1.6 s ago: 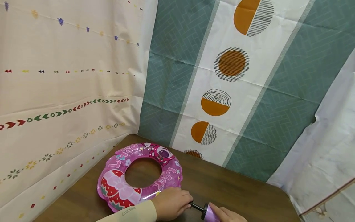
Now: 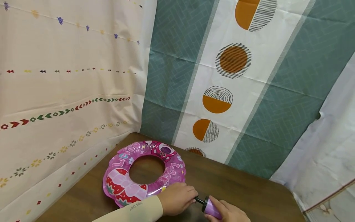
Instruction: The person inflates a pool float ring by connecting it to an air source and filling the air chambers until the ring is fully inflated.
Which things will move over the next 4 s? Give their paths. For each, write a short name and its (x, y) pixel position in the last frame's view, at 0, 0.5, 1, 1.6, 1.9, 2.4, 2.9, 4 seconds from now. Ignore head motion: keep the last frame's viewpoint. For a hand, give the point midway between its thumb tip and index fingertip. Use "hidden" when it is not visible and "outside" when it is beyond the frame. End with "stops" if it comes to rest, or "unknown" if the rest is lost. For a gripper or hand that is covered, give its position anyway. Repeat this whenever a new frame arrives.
pink inflatable swim ring: (144, 173) (144, 172) (145, 172) (148, 171) (154, 171) stops
purple hand air pump: (215, 210) (209, 208) (210, 205) (215, 205) (219, 205) stops
left hand: (195, 202) (194, 203) (196, 199) (181, 186) (180, 185) (183, 185) stops
right hand: (205, 209) (198, 206) (201, 204) (204, 204) (209, 204) (211, 203) (206, 199) (203, 198)

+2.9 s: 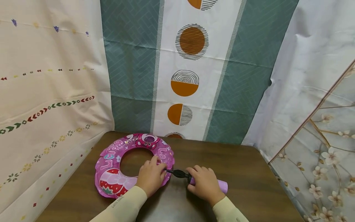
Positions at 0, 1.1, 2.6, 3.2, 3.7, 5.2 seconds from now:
pink inflatable swim ring: (135, 165) (134, 165) (134, 166) (135, 166) (135, 165) (142, 165)
purple hand air pump: (197, 180) (199, 179) (200, 183) (202, 180) (221, 177) (225, 178)
left hand: (165, 171) (165, 170) (166, 174) (166, 175) (166, 173) (171, 177)
right hand: (186, 178) (183, 178) (186, 183) (189, 179) (209, 171) (197, 171)

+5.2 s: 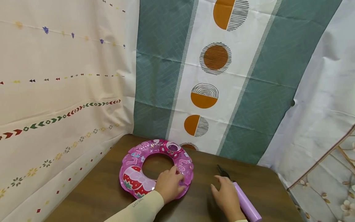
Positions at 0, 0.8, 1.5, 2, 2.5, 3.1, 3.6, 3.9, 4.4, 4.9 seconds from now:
right hand: (209, 183) (186, 190) (184, 184) (182, 186) stops

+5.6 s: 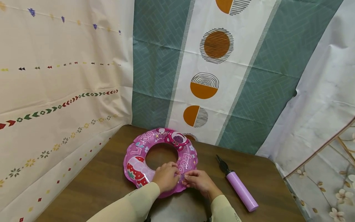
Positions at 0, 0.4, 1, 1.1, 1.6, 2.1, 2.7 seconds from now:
left hand: (178, 177) (178, 177) (177, 175) (177, 176) (180, 168) (128, 147) unknown
right hand: (182, 177) (183, 179) (181, 176) (181, 175) (186, 174) (197, 165) unknown

